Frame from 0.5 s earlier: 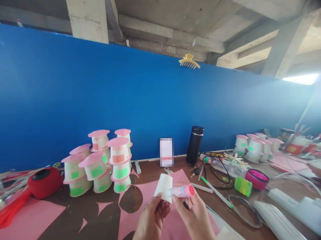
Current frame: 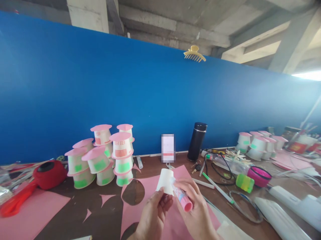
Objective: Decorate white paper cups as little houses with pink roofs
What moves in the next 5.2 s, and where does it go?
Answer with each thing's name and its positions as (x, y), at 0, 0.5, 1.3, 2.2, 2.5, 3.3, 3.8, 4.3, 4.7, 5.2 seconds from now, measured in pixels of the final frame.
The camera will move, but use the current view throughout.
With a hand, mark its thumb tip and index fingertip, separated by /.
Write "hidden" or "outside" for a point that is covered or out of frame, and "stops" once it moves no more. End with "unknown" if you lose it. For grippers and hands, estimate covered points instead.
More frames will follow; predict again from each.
pink glue stick: (182, 197) (177, 201) (179, 194) (188, 180) (216, 174) (215, 175) (216, 172) stops
white marker with red tip: (203, 183) (203, 183) (203, 183) (203, 183) (203, 183) (203, 183) (203, 183) (203, 179) (200, 172) (193, 181)
red marker cap: hidden hidden hidden hidden hidden hidden hidden (195, 172) (209, 162) (206, 175)
left hand: (162, 190)/(164, 191) (162, 188)/(163, 189) (159, 187)/(159, 187) (161, 189)/(160, 187) (162, 190)/(162, 188) (163, 191)/(162, 188) (162, 191)/(161, 188) (163, 190)/(161, 189) (162, 190)/(161, 190) (169, 190)/(169, 202)
right hand: (179, 195)/(174, 185) (182, 203)/(168, 190) (173, 195)/(172, 189) (186, 178)/(187, 184) (215, 167)/(212, 173) (226, 171)/(221, 172) (209, 177)/(206, 176) (209, 188)/(206, 187) (193, 172)/(189, 178) (183, 181)/(181, 183)

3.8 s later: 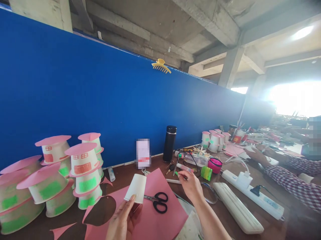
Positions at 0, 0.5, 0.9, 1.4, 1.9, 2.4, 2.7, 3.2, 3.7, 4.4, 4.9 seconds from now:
white paper cup: (136, 189) (137, 189) (140, 189) (139, 189) (121, 178) (121, 178) (121, 178) (121, 178) (121, 178) (121, 178) (124, 175)
white marker with red tip: (174, 181) (174, 177) (168, 172) (160, 182) (154, 188) (149, 212) (148, 194) (157, 187) (170, 176) (168, 179) (174, 180)
red marker cap: hidden (169, 172) (178, 161) (174, 174) (167, 172) (136, 200) (132, 199) (148, 206) (147, 212) (145, 220) (145, 220)
left hand: (135, 200)/(134, 197) (136, 199)/(135, 198) (136, 199)/(135, 199) (141, 197)/(143, 210) (149, 202)/(149, 200) (132, 193)/(135, 194) (132, 192)/(134, 201) (149, 201)/(152, 217) (150, 210)/(149, 228) (134, 200)/(136, 201) unknown
right hand: (180, 175)/(177, 174) (181, 184)/(178, 184) (164, 173)/(162, 180) (155, 184)/(154, 186) (149, 189)/(150, 197) (145, 218)/(142, 223) (163, 195)/(148, 187) (152, 187)/(151, 197) (169, 171)/(169, 178) (163, 176)/(162, 185) (164, 175)/(166, 185)

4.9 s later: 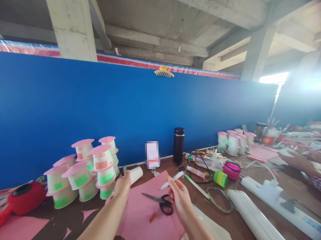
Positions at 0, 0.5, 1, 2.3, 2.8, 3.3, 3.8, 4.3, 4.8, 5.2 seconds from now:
white paper cup: (133, 173) (135, 170) (154, 187) (153, 193) (144, 187) (141, 188) (144, 187) stops
white marker with red tip: (173, 180) (174, 177) (174, 180) (168, 184) (168, 191) (167, 192) (164, 194) (165, 197) stops
right hand: (168, 176)/(171, 186) (168, 176)/(167, 180) (167, 178)/(170, 171) (161, 183)/(164, 176) (159, 190)/(159, 181) (157, 192)/(156, 184) (154, 194)/(154, 187) (155, 195)/(154, 192) (155, 196)/(154, 194) (154, 196)/(153, 195)

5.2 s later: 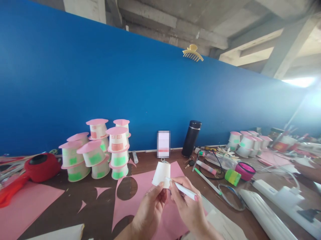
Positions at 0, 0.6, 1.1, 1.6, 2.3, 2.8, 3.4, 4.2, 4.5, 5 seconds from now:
left hand: (161, 184)/(162, 183) (165, 185)/(164, 183) (165, 185)/(165, 183) (166, 185)/(167, 183) (166, 184)/(169, 184) (165, 183)/(168, 184) (163, 183)/(166, 183) (161, 181)/(166, 181) (161, 181)/(165, 181) (161, 182)/(165, 183)
right hand: (172, 185)/(170, 184) (173, 185)/(171, 185) (172, 185)/(170, 184) (173, 185)/(171, 185) (172, 185)/(171, 186) (172, 185)/(170, 186) (171, 186)/(169, 189) (170, 187)/(169, 190) stops

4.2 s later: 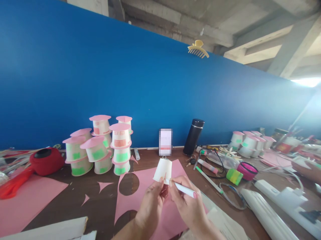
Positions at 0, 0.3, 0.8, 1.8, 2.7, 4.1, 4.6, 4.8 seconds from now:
white marker with red tip: (183, 189) (182, 189) (181, 189) (180, 189) (192, 186) (189, 186) stops
left hand: (163, 178)/(168, 178) (163, 178)/(167, 178) (164, 178)/(167, 180) (164, 179)/(166, 180) (158, 176)/(162, 176) (170, 183)/(173, 181) (171, 184)/(175, 178) (171, 184)/(175, 179)
right hand: (172, 184)/(171, 186) (172, 184)/(170, 187) (171, 185)/(170, 188) (171, 185)/(170, 189) (180, 181)/(178, 178) (177, 181)/(175, 183) stops

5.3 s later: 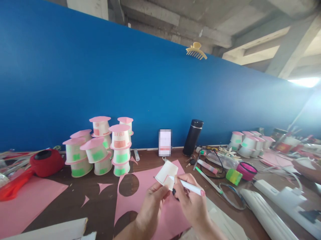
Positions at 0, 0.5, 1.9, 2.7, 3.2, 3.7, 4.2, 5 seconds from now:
left hand: (171, 184)/(174, 178) (170, 184)/(174, 177) (168, 183)/(169, 174) (167, 182)/(167, 179) (166, 182)/(166, 180) (164, 181)/(164, 180) (163, 182)/(162, 180) (164, 181)/(164, 173)

